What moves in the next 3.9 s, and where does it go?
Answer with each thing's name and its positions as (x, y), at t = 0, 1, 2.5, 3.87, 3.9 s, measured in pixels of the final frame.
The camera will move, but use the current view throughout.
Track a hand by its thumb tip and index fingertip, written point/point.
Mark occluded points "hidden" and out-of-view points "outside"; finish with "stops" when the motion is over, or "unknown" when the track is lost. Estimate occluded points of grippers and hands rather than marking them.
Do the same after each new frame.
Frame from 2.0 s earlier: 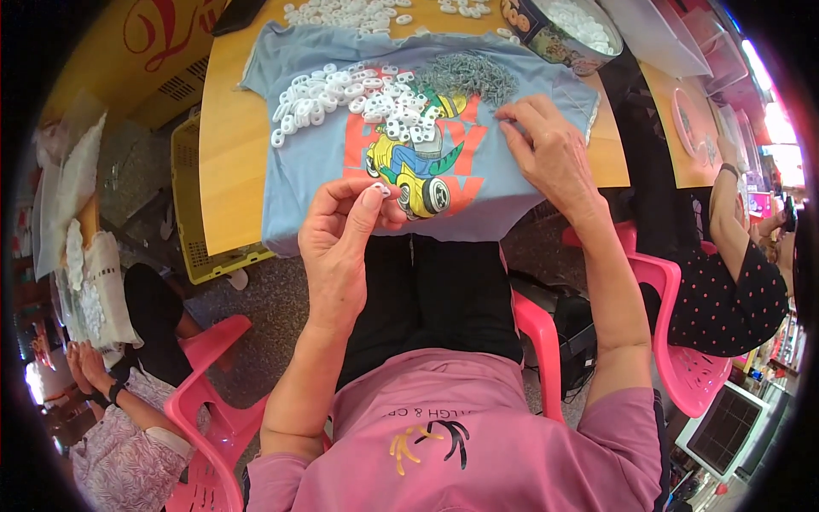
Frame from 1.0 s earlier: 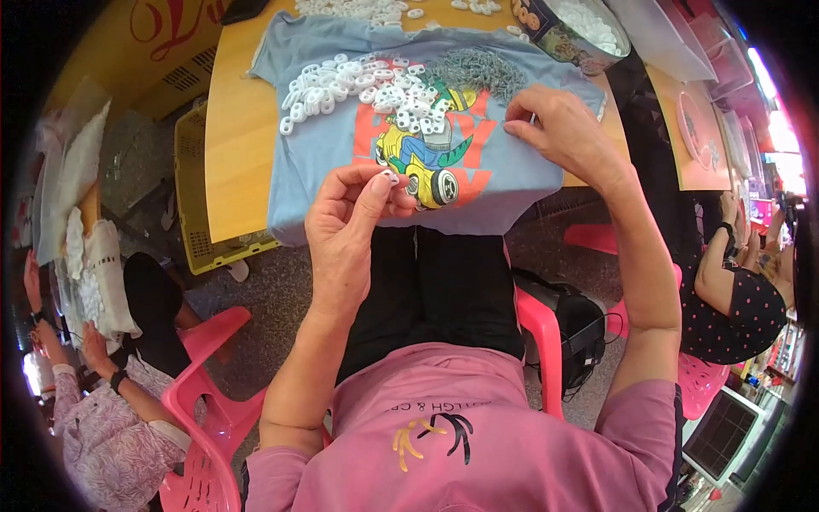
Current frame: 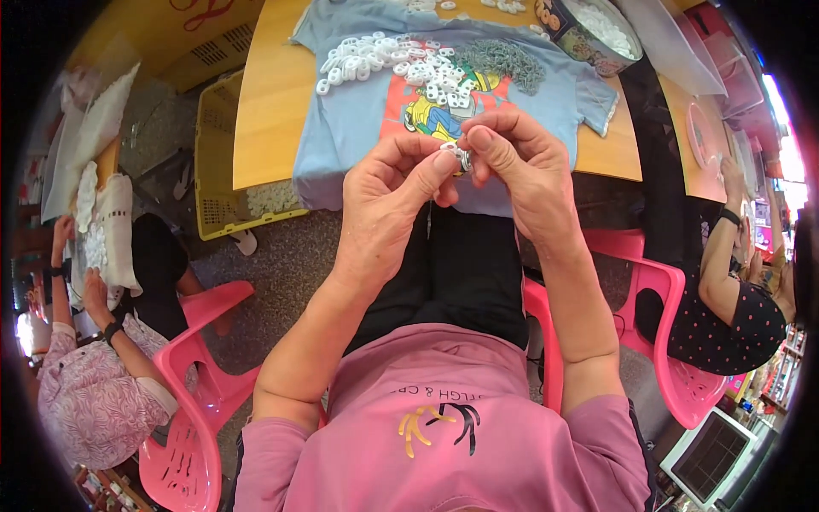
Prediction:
small white plastic piece: (452, 150) (451, 153) (471, 187) (341, 109) (339, 108)
small metal clip: (465, 156) (461, 156) (477, 194) hidden hidden
left hand: (447, 155)/(447, 148) (448, 158)/(446, 156) (472, 190)/(465, 192) (347, 116)/(350, 116) (339, 115)/(341, 114)
right hand: (479, 135)/(466, 126) (473, 143)/(461, 144) (482, 191)/(494, 188) (363, 76)/(355, 71) (350, 75)/(339, 70)

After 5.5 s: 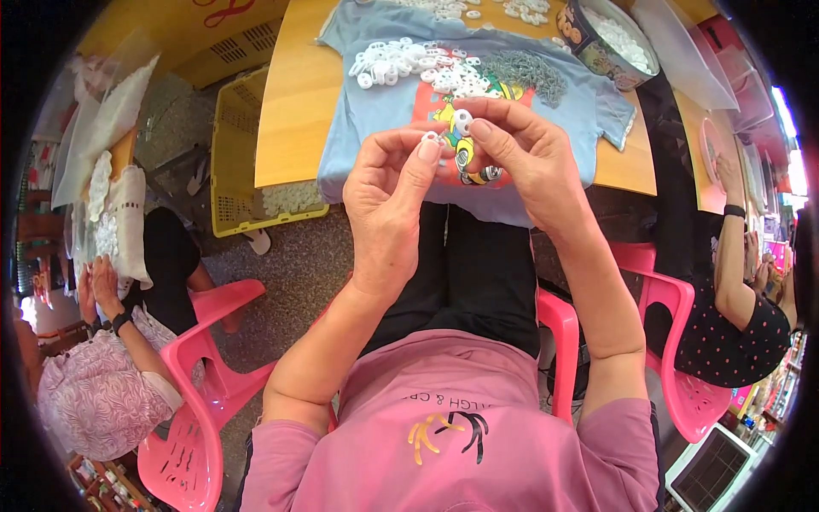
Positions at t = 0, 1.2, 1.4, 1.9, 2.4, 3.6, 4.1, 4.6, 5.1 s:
small white plastic piece: (433, 137) (457, 146) (455, 146) (452, 148) (448, 147) (455, 149) (450, 155) (465, 173) (466, 178)
white oval plastic shell: (463, 122) (473, 135) (471, 135) (471, 136) (464, 132) (465, 140) (456, 147) (467, 164) (466, 175)
left hand: (430, 145)/(429, 137) (452, 152)/(451, 152) (451, 153)/(450, 152) (449, 152)/(446, 153) (446, 151)/(445, 151) (451, 151)/(453, 150) (451, 158)/(450, 157) (466, 175)/(486, 146) (470, 185)/(494, 167)
right hand: (476, 125)/(460, 110) (490, 138)/(480, 118) (489, 139)/(479, 120) (487, 140)/(476, 121) (479, 140)/(472, 120) (480, 149)/(472, 131) (469, 155)/(464, 140) (494, 162)/(492, 107) (492, 180)/(490, 116)

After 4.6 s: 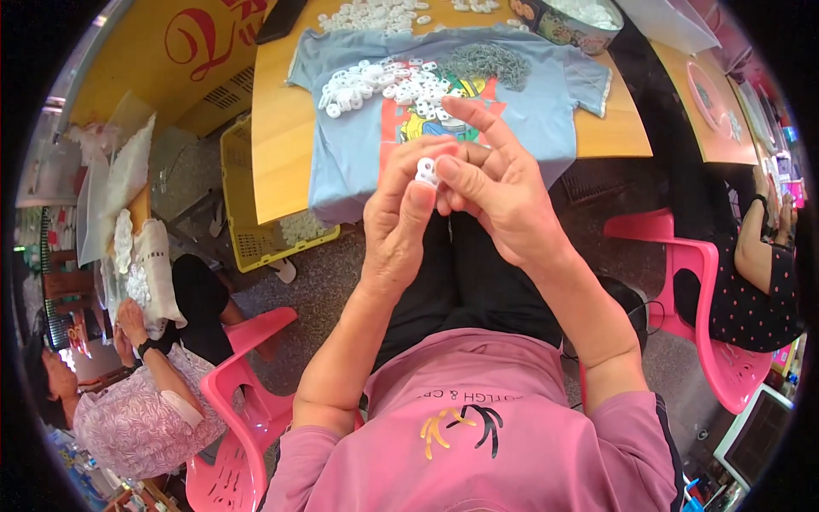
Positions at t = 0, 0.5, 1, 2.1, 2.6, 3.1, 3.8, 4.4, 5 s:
left hand: (421, 180)/(444, 147) (425, 188)/(450, 166) (229, 150)/(204, 135) (387, 224)/(385, 223) (406, 236)/(425, 236) (392, 240)/(410, 240) (320, 247)/(330, 253) (251, 147)/(255, 136) (314, 67)/(313, 53)
right hand: (447, 161)/(446, 108) (445, 180)/(444, 117) (482, 119)/(475, 106) (571, 302)/(574, 291) (556, 302)/(560, 293) (556, 305)/(558, 294) (564, 301)/(565, 294) (559, 299)/(561, 292) (557, 300)/(559, 293)

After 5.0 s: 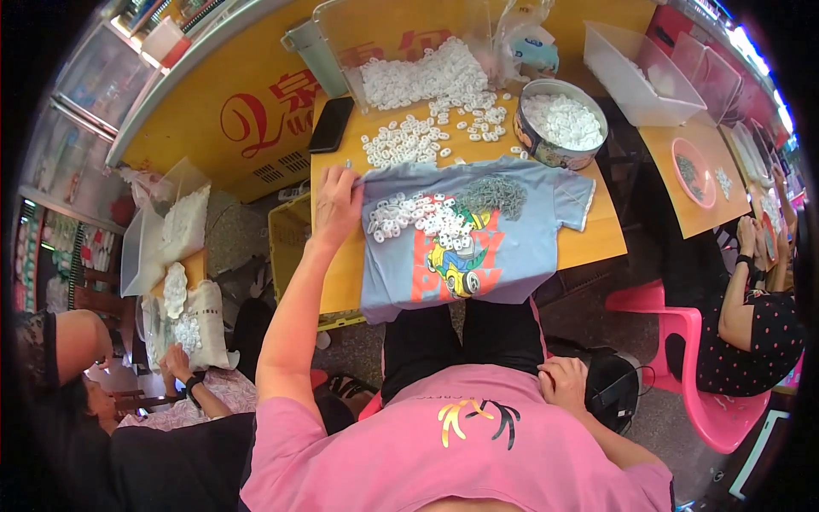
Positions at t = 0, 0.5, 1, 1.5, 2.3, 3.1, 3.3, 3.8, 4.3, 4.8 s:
large handful of white plastic pieces: (406, 142) (406, 142) (395, 147) (386, 142) (402, 135) (406, 130) (406, 126) (407, 129) (415, 216) (410, 228)
left hand: (357, 188)/(357, 177) (368, 214)/(361, 215) (368, 214)/(362, 217) (368, 217)/(359, 221) (368, 161)/(362, 151) (386, 128)/(374, 123) (402, 120)/(395, 118) (379, 101)/(391, 108) (379, 183)/(400, 201) (374, 211)/(393, 207)
right hand: (544, 374)/(546, 368) (488, 220)/(483, 208) (426, 187)/(401, 183) (417, 172)/(401, 164) (429, 111)/(424, 99) (415, 108)/(416, 110) (406, 110)/(404, 111) (420, 96)/(407, 103) (435, 176)/(412, 187) (427, 202)/(409, 205)

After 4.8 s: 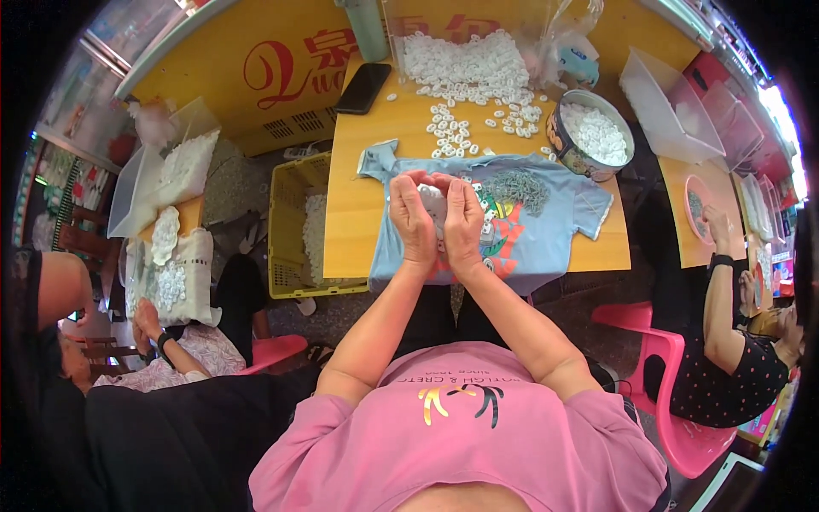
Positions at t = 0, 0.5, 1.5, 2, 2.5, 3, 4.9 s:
small handful of white plastic pieces: (449, 132) (449, 132) (449, 132) (449, 132) (449, 132) (449, 132) (441, 113)
left hand: (403, 180)/(422, 180) (420, 184)/(424, 168) (397, 128)/(396, 124) (374, 311)/(403, 329) (434, 322)/(458, 329) (438, 338)/(466, 332) (402, 180)/(421, 175)
right hand: (457, 181)/(437, 181) (460, 183)/(441, 181) (477, 198)/(461, 195) (452, 229)/(437, 230) (444, 233)/(435, 235) (435, 235)/(428, 240) (452, 171)/(430, 160)

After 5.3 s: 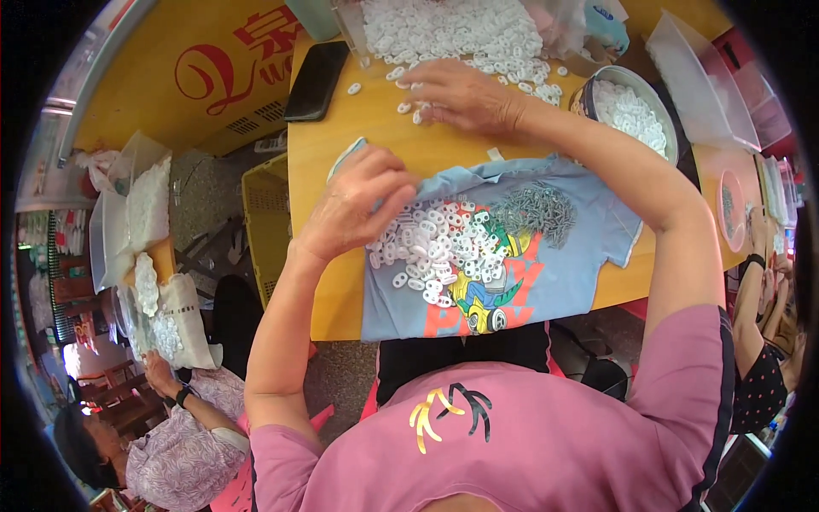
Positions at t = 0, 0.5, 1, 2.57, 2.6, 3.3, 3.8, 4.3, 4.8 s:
light blue printed T-shirt: (480, 259) (479, 261) (479, 261) (479, 261) (479, 261) (484, 258) (485, 240) (482, 239) (477, 257)
small handful of white plastic pieces: (413, 100) (433, 91) (441, 101) (411, 231) (411, 231) (421, 227) stops
left hand: (399, 192)/(407, 184) (364, 104)/(357, 87) (402, 82)/(395, 72) (370, 203)/(402, 213) (370, 203)/(403, 213) (368, 235)/(374, 217) (437, 247)/(399, 210) (443, 252)/(421, 216) (345, 241)/(333, 219)
right hand: (425, 119)/(412, 103) (477, 102)/(481, 96) (466, 103)/(465, 102) (420, 224)/(405, 221) (423, 226)/(407, 221) (447, 182)/(441, 165) (401, 156)/(404, 146) (389, 155)/(387, 144) (466, 169)/(462, 155)

